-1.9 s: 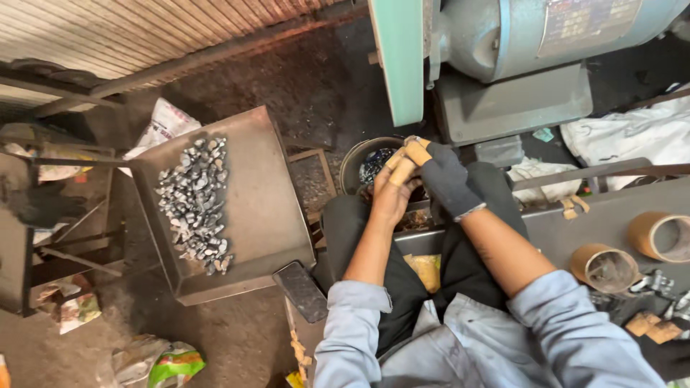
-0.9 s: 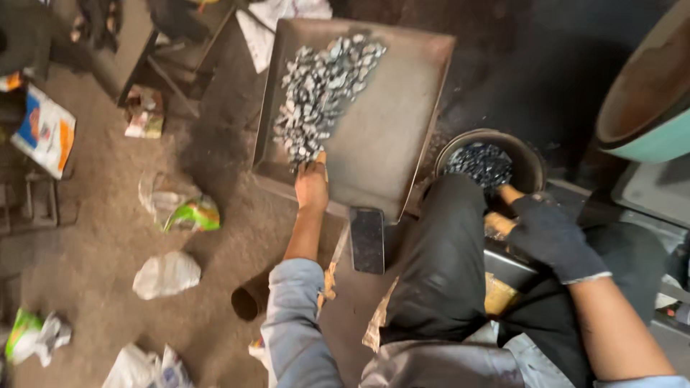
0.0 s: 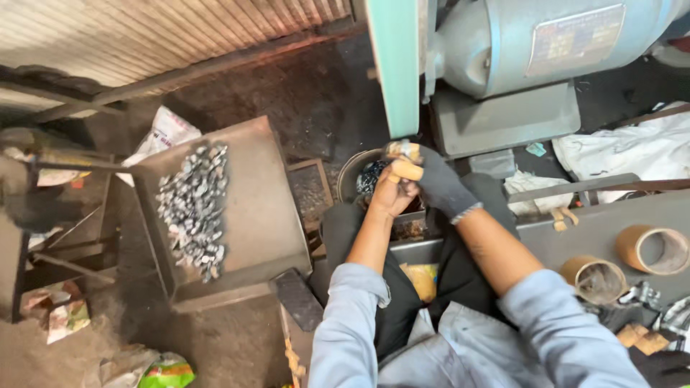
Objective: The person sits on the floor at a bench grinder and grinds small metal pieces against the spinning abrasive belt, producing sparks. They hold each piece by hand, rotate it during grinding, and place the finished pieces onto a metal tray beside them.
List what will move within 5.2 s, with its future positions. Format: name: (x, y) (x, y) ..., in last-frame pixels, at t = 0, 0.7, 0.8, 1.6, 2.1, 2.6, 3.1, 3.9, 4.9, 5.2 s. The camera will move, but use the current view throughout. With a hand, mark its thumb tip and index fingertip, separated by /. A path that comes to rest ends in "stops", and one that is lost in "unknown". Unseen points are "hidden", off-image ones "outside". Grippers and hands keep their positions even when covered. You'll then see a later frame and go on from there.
small metal piece: (397, 149) (415, 165) (412, 167) (404, 142) (408, 150) (389, 143) hidden hidden hidden hidden
small metal piece: hidden hidden hidden hidden hidden hidden hidden hidden (410, 191) (402, 148)
pile of small metal pieces: (195, 208) (195, 208) (195, 208) (195, 208) (195, 208) (195, 208) (194, 199) (212, 185) stops
left hand: (398, 161)/(406, 167) (407, 187)/(396, 167) (416, 185)/(404, 166) (417, 161)/(415, 156) (407, 165)/(401, 153) (381, 133)/(379, 124) (191, 243)/(171, 247) (248, 193)/(214, 201) (425, 205)/(434, 207) (400, 150)/(404, 140)
right hand: (401, 170)/(395, 164) (409, 178)/(407, 169) (416, 169)/(405, 177) (404, 155)/(403, 162) (400, 158)/(403, 156) (390, 152)/(381, 142) (398, 216)/(398, 195) (405, 242)/(404, 217) (420, 198)/(411, 200) (388, 151)/(386, 146)

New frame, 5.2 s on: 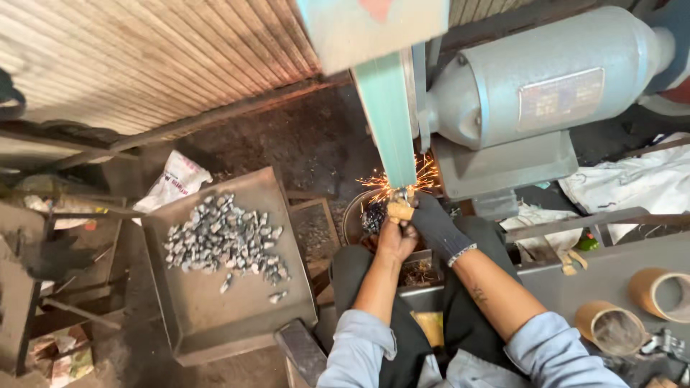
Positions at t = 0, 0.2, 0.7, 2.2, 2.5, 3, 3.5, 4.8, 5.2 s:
small metal piece: (402, 195) (398, 201) (417, 216) (406, 201) (388, 190) hidden hidden hidden hidden
small metal piece: hidden hidden hidden hidden hidden hidden (401, 238) (411, 221) (410, 204)
left hand: (400, 196)/(403, 186) (402, 205)/(409, 202) (414, 236)/(403, 219) (403, 214)/(405, 202) (378, 180)/(379, 174) (268, 208)/(259, 198) (402, 241)/(403, 229) (412, 236)/(414, 235) (410, 219)/(402, 203)
right hand: (388, 199)/(386, 194) (391, 218)/(389, 214) (416, 217)/(407, 221) (409, 203)/(399, 202) (389, 195)/(382, 193) (373, 262)/(375, 234) (400, 254)/(396, 256) (414, 240)/(416, 201) (416, 210)/(404, 209)

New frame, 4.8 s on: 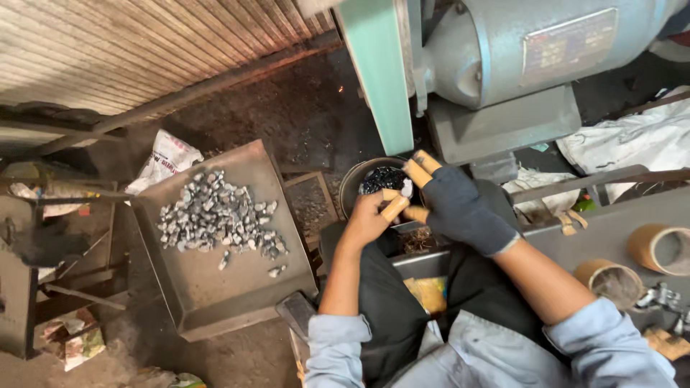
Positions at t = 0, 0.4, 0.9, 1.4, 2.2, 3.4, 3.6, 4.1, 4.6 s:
small metal piece: (406, 189) (405, 171) (406, 183) (401, 160) (382, 162) hidden hidden hidden hidden
small metal piece: hidden hidden hidden hidden hidden (401, 157) (399, 161) (420, 189) (369, 165)
left hand: (408, 203)/(410, 202) (405, 186)/(396, 170) (413, 203)/(405, 194) (412, 175)/(408, 167) (370, 150)/(370, 141) (404, 175)/(415, 172) (396, 164)/(403, 167) (409, 204)/(403, 188) (368, 174)/(369, 163)
right hand: (410, 206)/(411, 167) (412, 177)/(399, 177) (403, 193)/(401, 183) (397, 169)/(405, 160) (384, 161)/(371, 162) (401, 190)/(396, 178) (384, 171)/(385, 170) (411, 197)/(416, 180) (375, 197)/(368, 176)

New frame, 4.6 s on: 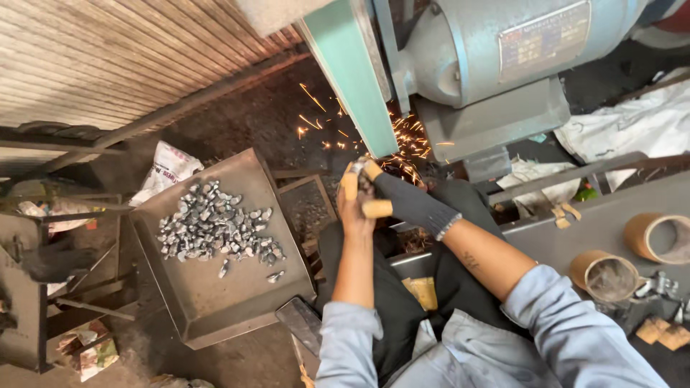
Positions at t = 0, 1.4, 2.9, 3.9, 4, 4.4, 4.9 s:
small metal piece: (360, 167) (375, 160) hidden hidden hidden hidden hidden
small metal piece: hidden hidden (391, 160) (371, 161) (368, 165) (397, 171) (399, 160)
left hand: (360, 176)/(360, 165) (366, 149)/(366, 142) (387, 167)/(392, 167) (366, 161)/(364, 148) (357, 164)/(355, 152) (412, 190)/(412, 179) (407, 176)/(401, 166)
right hand: (368, 199)/(361, 178) (380, 161)/(369, 160) (384, 175)/(384, 174) (367, 179)/(362, 174) (362, 189)/(360, 178) (396, 184)/(388, 185) (384, 173)/(391, 171)

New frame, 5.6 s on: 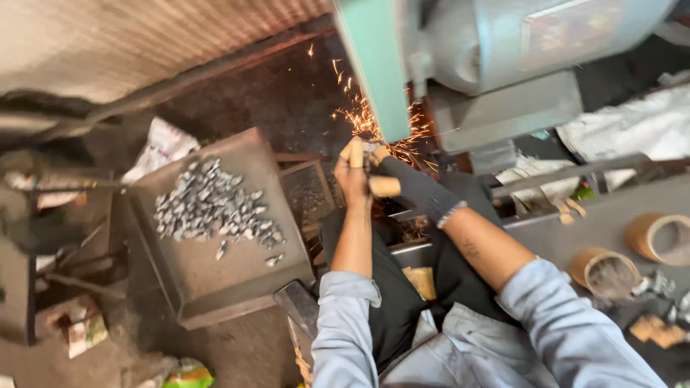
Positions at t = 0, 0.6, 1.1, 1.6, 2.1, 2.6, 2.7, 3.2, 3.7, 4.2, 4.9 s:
small metal piece: hidden hidden (407, 174) (399, 164) (406, 164) (402, 170) (407, 168) (398, 146) (386, 143) hidden hidden
left hand: (358, 139)/(361, 132) (327, 186)/(309, 169) (409, 187)/(421, 193) (397, 169)/(402, 171) (406, 178)/(395, 160) (405, 193)/(402, 182) (418, 186)/(416, 176) (405, 163)/(402, 158) (379, 143)/(380, 137) (285, 175)/(259, 173) (422, 206)/(431, 206)
right hand: (371, 188)/(360, 167) (363, 206)/(369, 170) (415, 189)/(403, 188) (392, 188)/(389, 168) (409, 166)/(395, 165) (401, 183)/(398, 173) (404, 181)/(402, 176) (393, 155)/(398, 154) (392, 152)/(383, 151) (384, 196)/(390, 171) (422, 197)/(408, 200)

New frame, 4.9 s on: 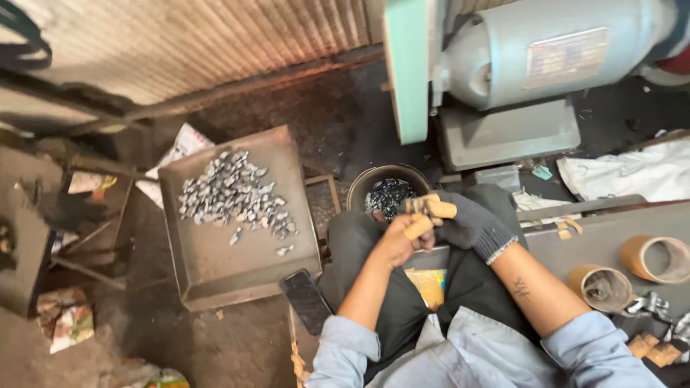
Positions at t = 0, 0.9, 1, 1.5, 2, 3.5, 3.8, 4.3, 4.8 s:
small metal piece: (416, 205) (429, 172) (422, 177) (400, 174) (416, 159) hidden hidden hidden hidden
small metal piece: hidden hidden hidden hidden hidden hidden (405, 190) (412, 161) (416, 186)
left hand: (428, 216)/(436, 217) (417, 197)/(406, 177) (421, 195)/(409, 175) (402, 186)/(399, 177) (419, 176)/(421, 176) (302, 223)/(300, 215) (407, 203)/(414, 199) (405, 157)/(413, 157) (412, 196)/(411, 190)
right hand: (429, 201)/(416, 205) (422, 180)/(423, 176) (422, 178)/(415, 181) (400, 190)/(400, 173) (410, 159)/(410, 162) (380, 232)/(379, 206) (411, 193)/(401, 191) (398, 164)/(400, 168) (411, 199)/(417, 176)

